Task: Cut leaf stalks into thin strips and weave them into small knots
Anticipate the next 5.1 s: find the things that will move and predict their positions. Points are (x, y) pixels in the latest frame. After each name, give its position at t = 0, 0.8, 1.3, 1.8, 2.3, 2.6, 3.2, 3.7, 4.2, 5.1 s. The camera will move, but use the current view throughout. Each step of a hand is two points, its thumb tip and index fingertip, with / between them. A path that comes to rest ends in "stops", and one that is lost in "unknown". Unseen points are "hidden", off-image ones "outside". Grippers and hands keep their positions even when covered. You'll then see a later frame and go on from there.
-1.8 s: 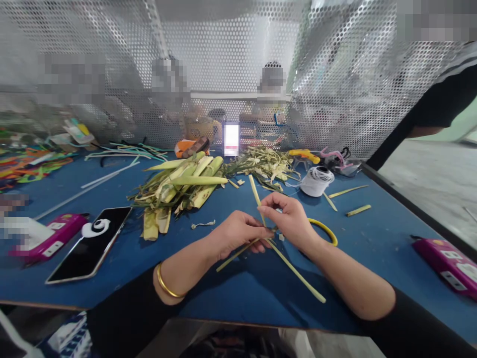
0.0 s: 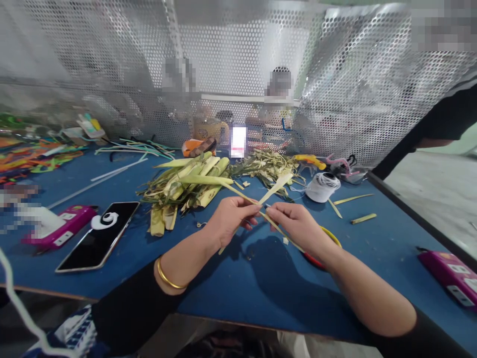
woven green leaf-strip knot: (259, 206) (268, 221) (271, 236) (270, 213) (258, 203) (260, 206) (268, 219) (268, 213) (275, 199) (260, 203)
left hand: (264, 207)/(261, 209) (274, 223)/(270, 230) (284, 236)/(278, 250) (276, 215)/(275, 221) (270, 210)/(264, 205) (267, 208)/(264, 205) (276, 222)/(272, 226) (274, 215)/(272, 216) (260, 194)/(266, 202) (266, 210)/(266, 205)
right hand: (264, 210)/(270, 225) (270, 200)/(275, 214) (259, 219)/(263, 227) (280, 202)/(272, 198) (260, 232)/(260, 236) (257, 241)/(256, 244) (269, 202)/(269, 214) (273, 197)/(269, 212) (281, 197)/(276, 201) (257, 234)/(255, 239)

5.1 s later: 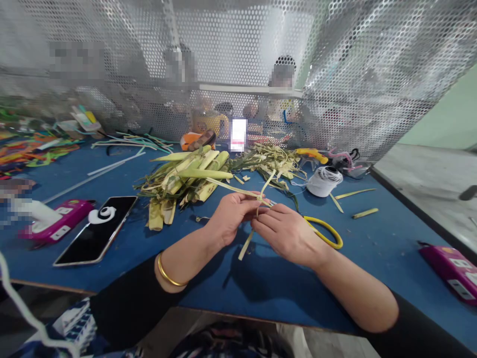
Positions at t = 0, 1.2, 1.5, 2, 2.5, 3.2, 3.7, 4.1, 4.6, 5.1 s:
woven green leaf-strip knot: (260, 197) (259, 204) (257, 209) (269, 251) (257, 210) (256, 203) (260, 206) (263, 204) (250, 198) (260, 204)
left hand: (266, 204)/(266, 199) (271, 202)/(266, 211) (267, 204)/(261, 212) (287, 246)/(273, 257) (266, 205)/(263, 212) (262, 197)/(263, 200) (272, 207)/(268, 204) (273, 208)/(270, 203) (259, 198)/(257, 194) (270, 210)/(267, 210)
right hand: (257, 228)/(255, 234) (269, 202)/(264, 198) (266, 206)/(264, 187) (262, 207)/(271, 217) (262, 215)/(263, 223) (260, 219)/(253, 213) (259, 218)/(252, 220) (267, 202)/(267, 207) (264, 205)/(260, 207) (269, 204)/(265, 210)

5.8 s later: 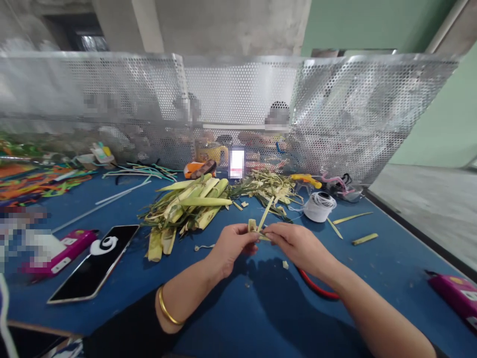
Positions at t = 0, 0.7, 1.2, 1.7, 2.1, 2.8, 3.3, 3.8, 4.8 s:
woven green leaf-strip knot: (256, 232) (254, 227) (256, 228) (262, 232) (265, 238) (272, 260) (270, 247) (260, 231) (260, 228)
left hand: (265, 236)/(262, 238) (256, 228)/(256, 226) (262, 232)/(259, 231) (262, 238)/(264, 237) (263, 241)/(267, 246) (268, 264)/(270, 273) (280, 257)/(272, 262) (265, 235)/(262, 242) (269, 236)/(264, 238)
right hand: (269, 234)/(262, 238) (271, 235)/(265, 236) (274, 219)/(271, 232) (260, 239)/(272, 257) (260, 236)/(271, 247) (269, 229)/(278, 237) (275, 212)/(285, 223) (271, 231)/(272, 238) (252, 260)/(248, 254)

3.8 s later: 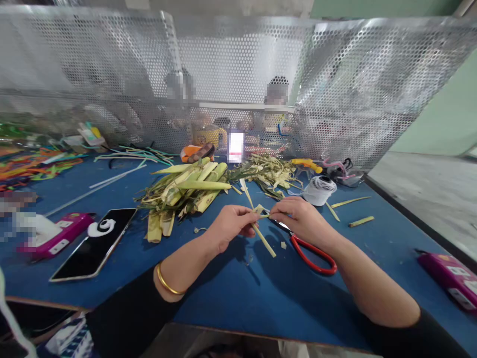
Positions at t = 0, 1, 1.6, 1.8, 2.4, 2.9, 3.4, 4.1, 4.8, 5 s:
woven green leaf-strip knot: (259, 214) (260, 211) (259, 210) (256, 211) (254, 211) (255, 211) (260, 217) (267, 228) (261, 211) (256, 207)
left hand: (264, 217)/(261, 224) (268, 217)/(263, 221) (269, 216)/(265, 222) (265, 209)/(260, 216) (262, 207)/(259, 213) (262, 211)/(256, 214) (264, 206)/(267, 220) (271, 228)/(270, 238) (266, 210)/(268, 215) (266, 213)/(266, 210)
right hand: (270, 213)/(271, 221) (251, 241)/(246, 236) (251, 240)/(248, 240) (254, 248)/(248, 250) (253, 253)/(242, 248) (266, 219)/(269, 231) (270, 208)/(270, 218) (274, 202)/(280, 214) (275, 208)/(274, 216) (254, 222)/(257, 231)

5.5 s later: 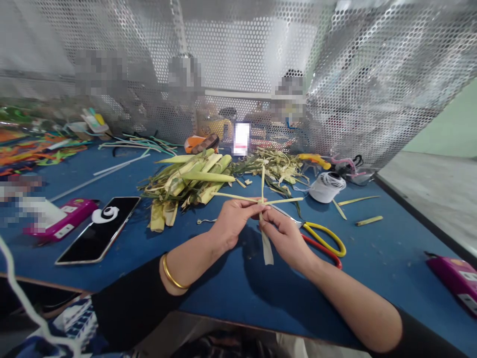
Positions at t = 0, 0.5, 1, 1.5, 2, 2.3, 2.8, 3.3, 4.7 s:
woven green leaf-strip knot: (262, 203) (259, 203) (258, 202) (262, 211) (271, 230) (262, 208) (263, 207) (261, 205) (260, 205)
left hand: (274, 207)/(270, 204) (266, 204)/(266, 202) (264, 203)/(262, 204) (267, 205)/(269, 216) (280, 233)/(273, 247) (268, 204)/(271, 213) (269, 204)/(269, 209) (265, 202)/(269, 204) (264, 207)/(267, 208)
right hand: (261, 220)/(269, 231) (257, 224)/(265, 238) (269, 213)/(269, 222) (293, 187)/(276, 204) (268, 209)/(273, 220) (286, 201)/(281, 205) (268, 208)/(274, 224) (272, 206)/(270, 215) (317, 189)/(278, 201)

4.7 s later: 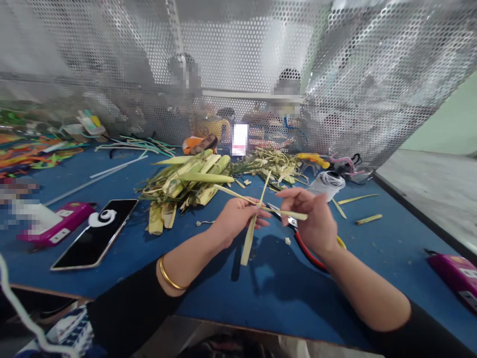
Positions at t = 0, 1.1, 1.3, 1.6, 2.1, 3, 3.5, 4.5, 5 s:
woven green leaf-strip knot: (259, 206) (260, 205) (259, 206) (256, 202) (269, 195) (255, 202) (269, 247) (255, 210) (263, 214)
left hand: (264, 207)/(266, 209) (266, 208)/(267, 206) (265, 207)/(266, 208) (260, 204)/(260, 201) (260, 204)/(268, 192) (258, 201)/(260, 200) (288, 244)/(281, 257) (256, 198)/(264, 204) (268, 204)/(272, 214)
right hand: (317, 188)/(278, 201) (256, 221)/(264, 236) (259, 223)/(269, 236) (258, 217)/(262, 224) (276, 205)/(275, 210) (264, 222)/(272, 234) (264, 214)/(267, 221) (253, 234)/(243, 231) (269, 210)/(270, 216)

